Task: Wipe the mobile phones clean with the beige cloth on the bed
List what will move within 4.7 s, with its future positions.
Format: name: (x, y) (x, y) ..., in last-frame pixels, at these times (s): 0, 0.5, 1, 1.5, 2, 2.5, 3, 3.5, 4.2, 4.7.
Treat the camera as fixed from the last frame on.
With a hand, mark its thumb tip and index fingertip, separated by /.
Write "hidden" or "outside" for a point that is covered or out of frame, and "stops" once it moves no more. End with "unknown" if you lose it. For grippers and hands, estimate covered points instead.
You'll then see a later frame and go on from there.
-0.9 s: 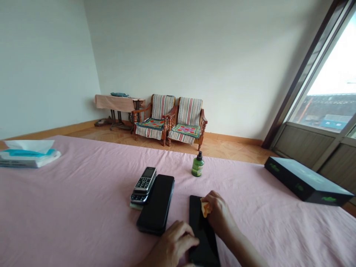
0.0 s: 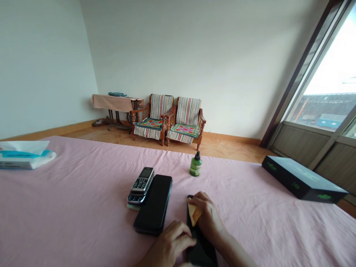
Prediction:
beige cloth: (194, 214) (194, 210) (199, 206) (207, 204) (210, 208) (211, 212) (213, 216) (205, 214) (199, 233) (199, 220)
slim black smartphone: (200, 233) (199, 232) (202, 234) (202, 231) (201, 231) (201, 231) (202, 231) (202, 232) (199, 225) (201, 233)
left hand: outside/(199, 246) outside/(196, 246) outside/(197, 246) outside/(199, 251) outside/(198, 252) outside/(198, 252) outside/(199, 253) outside/(200, 259) outside/(193, 263) outside/(195, 261)
right hand: (198, 205)/(188, 205) (199, 206)/(188, 202) (205, 205)/(193, 201) (213, 206)/(201, 201) (210, 205)/(203, 203) (211, 209)/(204, 211) (213, 217)/(204, 215) (209, 210)/(197, 207) (202, 223)/(190, 222) (200, 213)/(189, 210)

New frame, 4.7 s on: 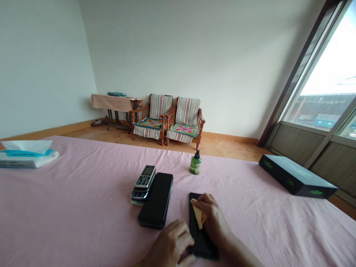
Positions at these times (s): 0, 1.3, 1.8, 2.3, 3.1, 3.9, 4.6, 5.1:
beige cloth: (199, 214) (197, 220) (203, 242) (197, 210) (212, 236) (221, 248) (205, 200) (202, 215)
slim black smartphone: (200, 226) (200, 227) (200, 216) (201, 227) (200, 219) (201, 223) (201, 218) (197, 214)
left hand: (190, 264)/(195, 251) (190, 262)/(195, 249) (188, 261)/(192, 245) (192, 265)/(190, 250) (191, 258)/(196, 230) (191, 261)/(198, 232) (193, 253)/(196, 226) (191, 245)/(196, 221)
right hand: (200, 208)/(189, 206) (197, 211)/(187, 211) (198, 238)/(189, 234) (199, 213)/(187, 207) (201, 231)/(196, 228) (210, 229)/(210, 244) (203, 201)/(197, 196) (200, 208)/(194, 209)

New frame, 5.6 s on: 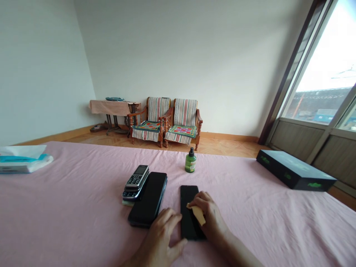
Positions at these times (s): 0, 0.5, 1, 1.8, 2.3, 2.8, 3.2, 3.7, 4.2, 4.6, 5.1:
beige cloth: (198, 214) (204, 224) (210, 234) (208, 242) (197, 246) (199, 244) (215, 233) (215, 222) (208, 189) (203, 191) (210, 217)
left hand: (181, 242)/(187, 220) (179, 240)/(187, 217) (180, 243)/(191, 220) (176, 243)/(191, 219) (175, 243)/(192, 222) (175, 242)/(192, 220) (174, 240)/(191, 217) (173, 241)/(189, 217) (180, 242)/(189, 220) stops
right hand: (196, 215)/(188, 211) (201, 227)/(198, 232) (211, 241)/(195, 242) (212, 248)/(196, 249) (204, 248)/(190, 250) (206, 247)/(192, 249) (218, 237)/(204, 238) (213, 228)/(204, 227) (203, 188)/(202, 190) (203, 191)/(198, 192) (210, 217)/(204, 220)

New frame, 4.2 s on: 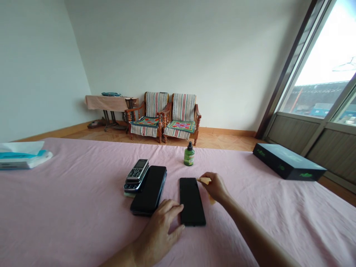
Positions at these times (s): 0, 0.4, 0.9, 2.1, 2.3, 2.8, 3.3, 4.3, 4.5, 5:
beige cloth: (205, 181) (200, 182) (207, 206) (193, 236) (194, 234) (204, 220) (192, 217) (186, 192) (185, 185) (186, 196)
slim black smartphone: (192, 201) (191, 202) (191, 201) (190, 198) (190, 198) (190, 200) (186, 194) (190, 206) stops
left hand: (180, 228)/(188, 209) (181, 228)/(189, 208) (181, 227)/(189, 208) (177, 227)/(188, 209) (175, 229)/(186, 206) (182, 243)/(187, 243) (179, 240)/(189, 233) (179, 238)/(189, 231) (179, 240)/(190, 230) (179, 240)/(188, 234)
right hand: (201, 180)/(200, 182) (201, 183)/(197, 184) (207, 206)/(202, 208) (191, 232)/(185, 236) (192, 238)/(182, 232) (201, 224)/(191, 218) (188, 220)/(180, 219) (188, 195)/(177, 192) (188, 187)/(178, 184) (187, 198)/(178, 194)

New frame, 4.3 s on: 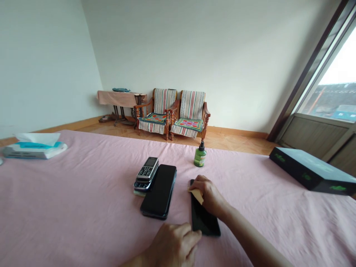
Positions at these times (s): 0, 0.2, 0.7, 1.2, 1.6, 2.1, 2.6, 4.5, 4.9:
beige cloth: (197, 195) (196, 187) (198, 199) (208, 233) (204, 214) (197, 189) (193, 184) (205, 189) (203, 189)
slim black smartphone: (202, 211) (203, 211) (201, 212) (201, 200) (201, 211) (203, 211) (204, 211) hidden hidden
left hand: (191, 246)/(202, 239) (191, 248)/(203, 238) (191, 248)/(201, 243) (192, 252)/(198, 250) (192, 251)/(197, 248) (195, 247)/(205, 239) (195, 250)/(204, 240) unknown
right hand: (200, 198)/(188, 194) (199, 189)/(189, 186) (199, 202)/(189, 196) (202, 234)/(194, 232) (202, 216)/(191, 213) (200, 191)/(189, 187) (200, 183)/(191, 184) (210, 187)/(201, 186) (206, 188)/(196, 186)

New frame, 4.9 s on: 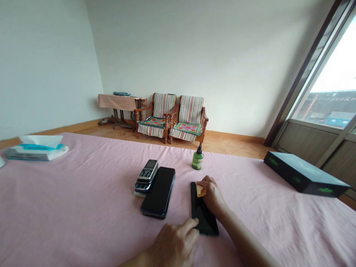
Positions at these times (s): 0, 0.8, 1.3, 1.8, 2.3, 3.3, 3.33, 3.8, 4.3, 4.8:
beige cloth: (200, 191) (200, 187) (206, 219) (218, 210) (223, 235) (209, 217) (207, 217) (200, 236) (203, 183) (205, 187)
slim black smartphone: hidden (202, 209) (202, 213) (204, 212) (203, 211) (194, 204) stops
right hand: (203, 189)/(194, 187) (200, 191)/(193, 184) (199, 213)/(192, 211) (215, 214)/(204, 207) (214, 237)/(207, 226) (200, 209)/(197, 205) (197, 208)/(194, 206) (199, 221)/(185, 210) (202, 181)/(194, 181) (204, 183)/(197, 186)

